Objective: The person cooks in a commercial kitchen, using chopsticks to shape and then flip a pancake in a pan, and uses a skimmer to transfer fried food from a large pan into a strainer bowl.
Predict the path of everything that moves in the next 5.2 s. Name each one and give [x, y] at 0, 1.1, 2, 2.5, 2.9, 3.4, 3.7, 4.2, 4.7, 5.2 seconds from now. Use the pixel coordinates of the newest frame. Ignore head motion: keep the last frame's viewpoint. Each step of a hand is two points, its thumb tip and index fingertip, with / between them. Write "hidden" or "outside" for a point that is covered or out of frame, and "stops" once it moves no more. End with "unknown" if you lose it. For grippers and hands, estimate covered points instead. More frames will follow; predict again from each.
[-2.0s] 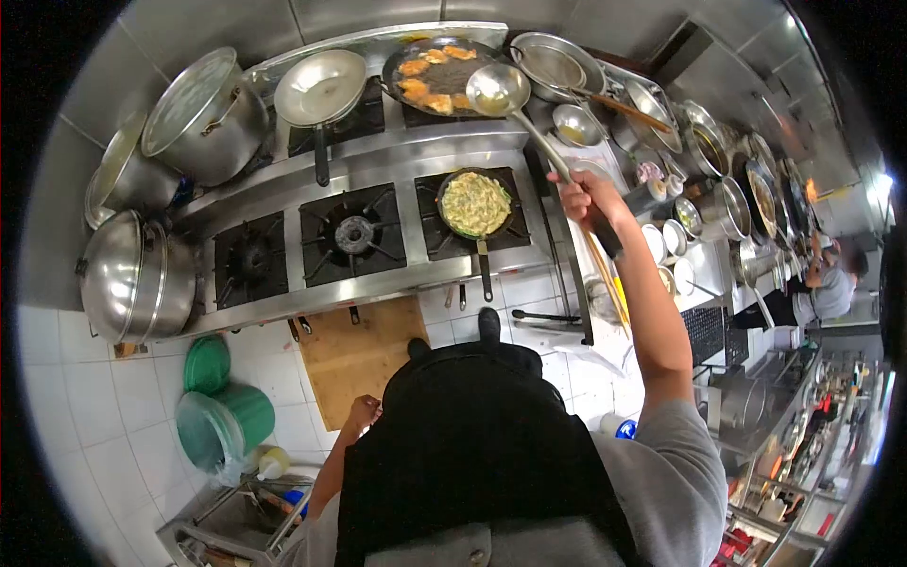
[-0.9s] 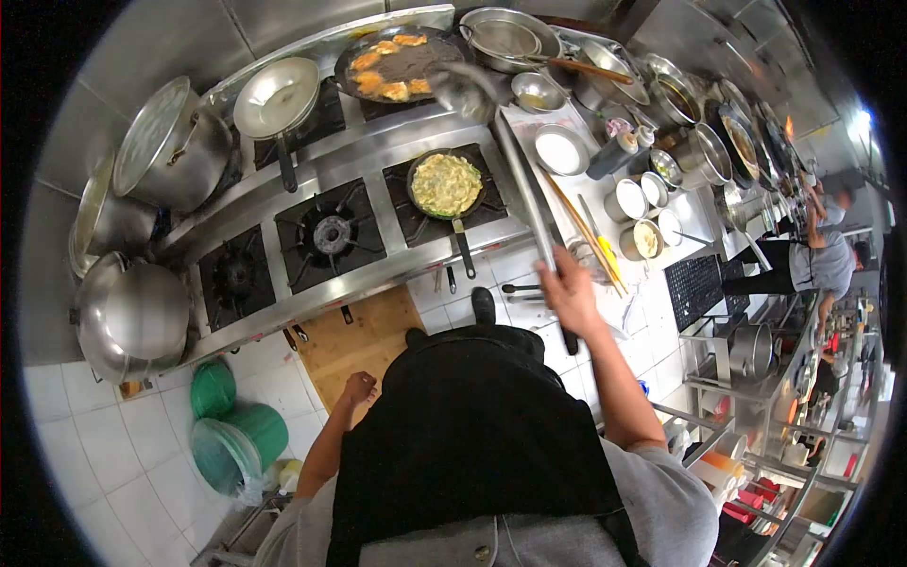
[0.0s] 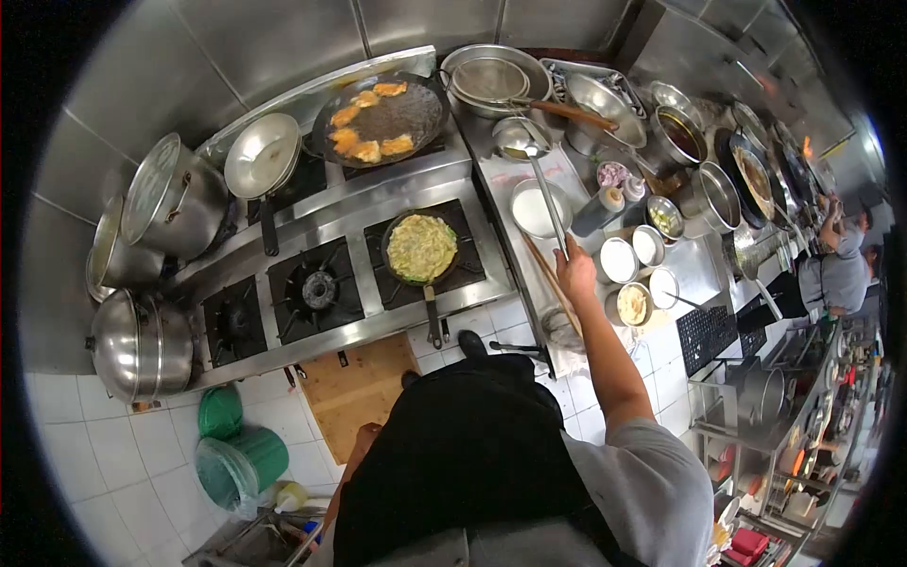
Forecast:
round wire mesh skimmer: [493, 81] [493, 81] [405, 67] [364, 121] [398, 64] [395, 66] [404, 81] [425, 70] [416, 110] [389, 122]
left hand: [388, 431]/[385, 429] [381, 436]/[380, 438] [387, 424]/[386, 425] [392, 438]/[391, 440] [385, 434]/[386, 437] [396, 450]/[394, 448] [393, 445]/[392, 442] stops
right hand: [558, 248]/[569, 231] [559, 139]/[554, 147] [541, 127]/[540, 135] [494, 144]/[498, 140] [508, 109]/[513, 105] [487, 98]/[490, 93] [484, 97]/[484, 93] [516, 93]/[521, 95] [487, 138]/[489, 145] [455, 160]/[448, 162]

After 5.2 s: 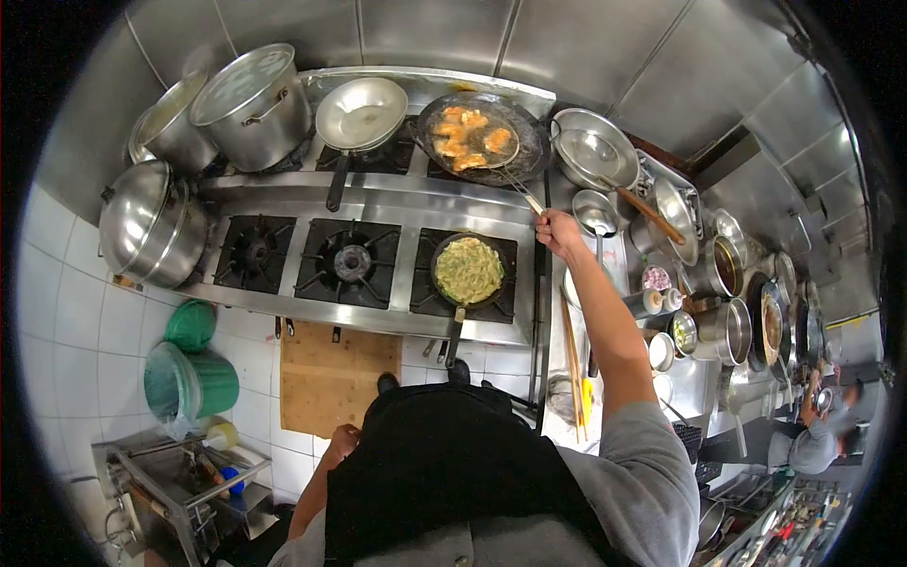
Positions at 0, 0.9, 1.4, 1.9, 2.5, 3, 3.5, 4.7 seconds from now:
round wire mesh skimmer: [490, 145] [520, 129] [517, 120] [529, 103] [476, 120] [524, 104] [495, 136] [590, 153]
right hand: [543, 210]/[536, 209] [584, 206]/[579, 210] [588, 217]/[588, 206] [608, 220]/[604, 210] [573, 226]/[563, 216] [597, 210]/[593, 198] [625, 227]/[615, 217] [471, 335]/[464, 341]

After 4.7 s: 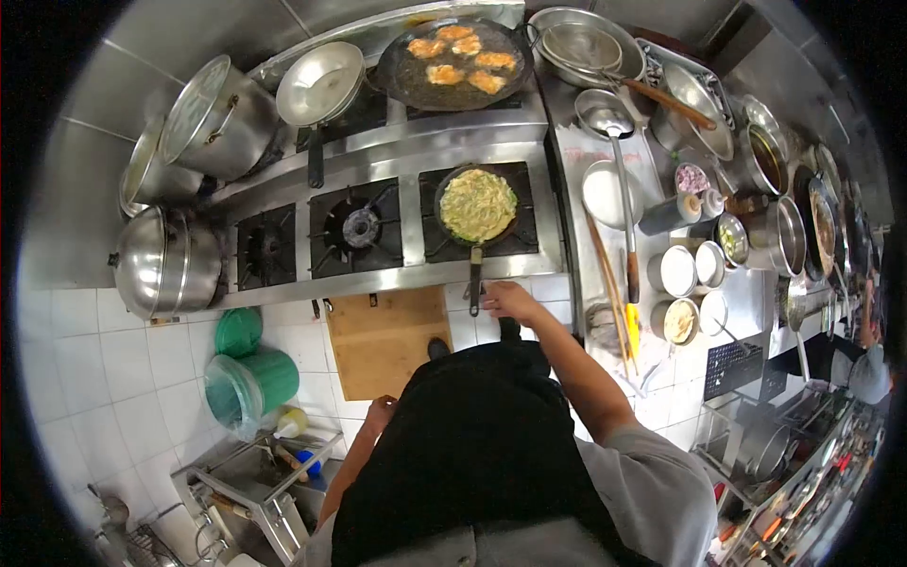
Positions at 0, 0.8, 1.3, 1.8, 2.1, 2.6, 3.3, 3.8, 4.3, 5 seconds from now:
left hand: [393, 396]/[393, 396] [368, 424]/[367, 426] [387, 418]/[388, 418] [405, 421]/[407, 425] [424, 433]/[423, 431] [428, 426]/[427, 429] [405, 418]/[405, 417] [392, 415]/[392, 415] [387, 413]/[387, 412] [384, 400]/[385, 401]
right hand: [489, 276]/[485, 283] [504, 282]/[506, 288] [507, 264]/[510, 273] [513, 258]/[516, 268] [504, 252]/[506, 263] [518, 272]/[516, 281] [505, 263]/[511, 272] [512, 272]/[513, 282] [516, 266]/[514, 279] [508, 265]/[502, 272]

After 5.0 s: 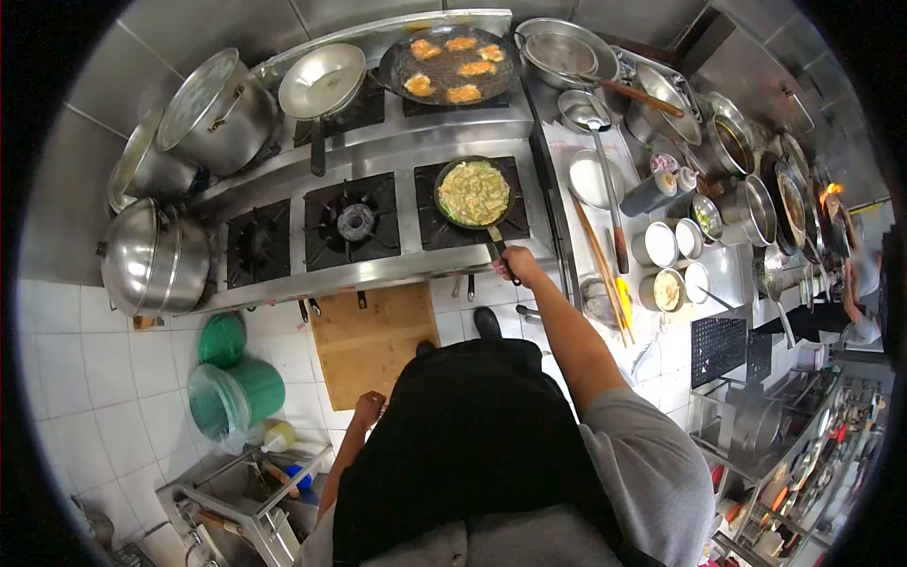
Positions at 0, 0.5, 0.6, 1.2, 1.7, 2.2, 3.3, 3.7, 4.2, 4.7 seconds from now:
small black frying pan: [473, 194] [502, 180] [518, 127] outside [477, 207] [479, 196] stops
yellow-green vegetable pancake: [473, 193] [499, 180] [516, 126] outside [478, 208] [477, 197] stops
long wooden chopstick: [601, 266] [601, 266] [601, 266] [601, 266] [601, 266] [601, 266] [605, 259] [508, 207] [405, 259] [391, 238]
long wooden chopstick: [605, 265] [605, 265] [605, 265] [605, 265] [605, 265] [605, 265] [608, 261] [514, 203] [541, 186] [544, 185]
left hand: [383, 393]/[384, 395] [385, 387]/[382, 388] [388, 387]/[385, 387] [384, 381]/[383, 384] [374, 406]/[374, 409] [389, 397]/[388, 398] [482, 289]/[484, 292] [533, 242]/[546, 246] [387, 247]/[400, 248] [393, 246]/[402, 249]
right hand: [504, 247]/[499, 254] [556, 239]/[559, 235] [587, 193]/[592, 191] [590, 93]/[592, 108] [510, 264]/[510, 276] [511, 249]/[511, 260] [609, 284]/[613, 274] [543, 256]/[539, 249] [538, 191]/[539, 189] [548, 186]/[548, 187]

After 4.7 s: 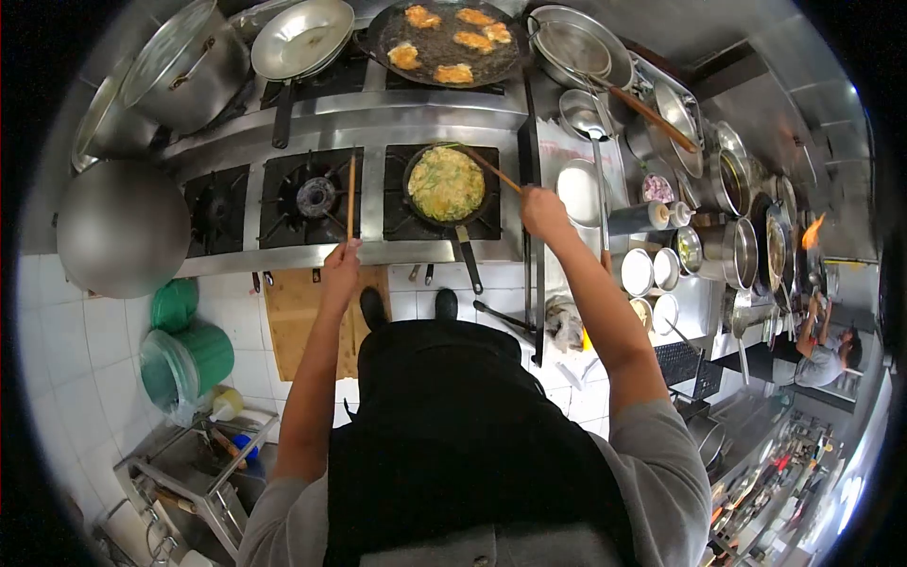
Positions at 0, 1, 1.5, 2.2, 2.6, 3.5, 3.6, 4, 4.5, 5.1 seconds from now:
long wooden chopstick: [350, 234] [369, 258] [373, 248] [384, 223] [388, 209] [359, 198] [354, 194] [362, 188] [366, 203] [333, 200]
long wooden chopstick: [530, 198] [539, 249] [525, 248] [554, 241] [558, 217] [540, 203] [545, 207] [551, 212] [543, 214] [532, 218]
left hand: [352, 239]/[362, 242] [369, 263]/[373, 266] [369, 263]/[367, 270] [390, 223]/[398, 208] [389, 210]/[402, 196] [373, 191]/[380, 186] [367, 190]/[372, 186] [381, 185]/[389, 174] [373, 204]/[383, 194] [349, 195]/[359, 185]
right hand: [532, 196]/[532, 195] [531, 251]/[535, 251] [523, 234]/[526, 235] [554, 239]/[556, 238] [544, 209]/[548, 212] [533, 198]/[528, 196] [539, 200]/[535, 198] [543, 204]/[543, 205] [538, 206]/[536, 207] [524, 211]/[523, 214]

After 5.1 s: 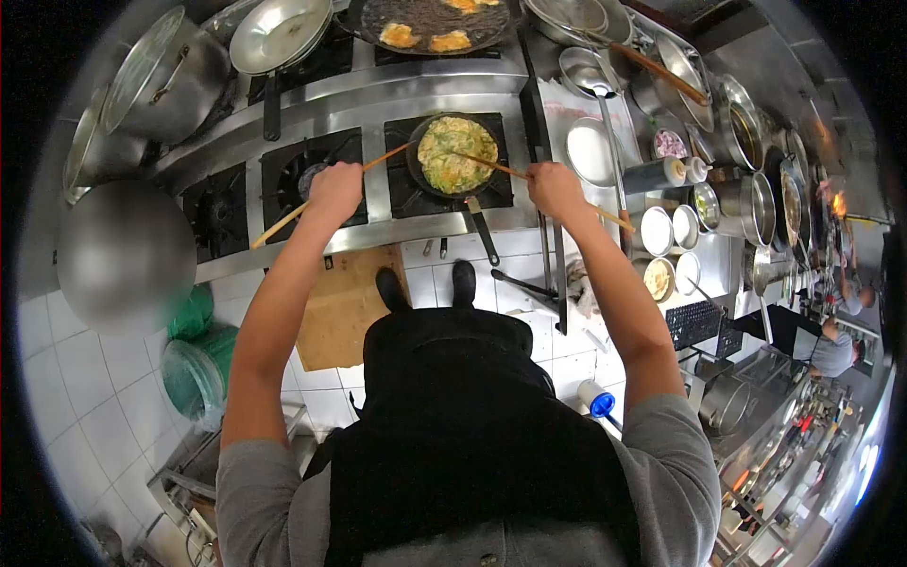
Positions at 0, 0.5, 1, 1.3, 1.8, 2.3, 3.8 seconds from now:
long wooden chopstick: [335, 184] [350, 204] [385, 200] [371, 206] [392, 188] [387, 174] [345, 190]
long wooden chopstick: [544, 181] [562, 192] [577, 183] [587, 172] [590, 160] [571, 174] [527, 176]
left hand: [350, 178]/[360, 166] [367, 201]/[378, 195] [396, 196]/[407, 188] [387, 198]/[399, 190] [406, 184]/[415, 176] [401, 169]/[408, 164] [353, 188]/[359, 178]
right hand: [536, 175]/[535, 178] [554, 184]/[551, 184] [562, 173]/[564, 174] [577, 163]/[575, 163] [574, 153]/[577, 155] [561, 168]/[558, 165] [516, 165]/[510, 163]

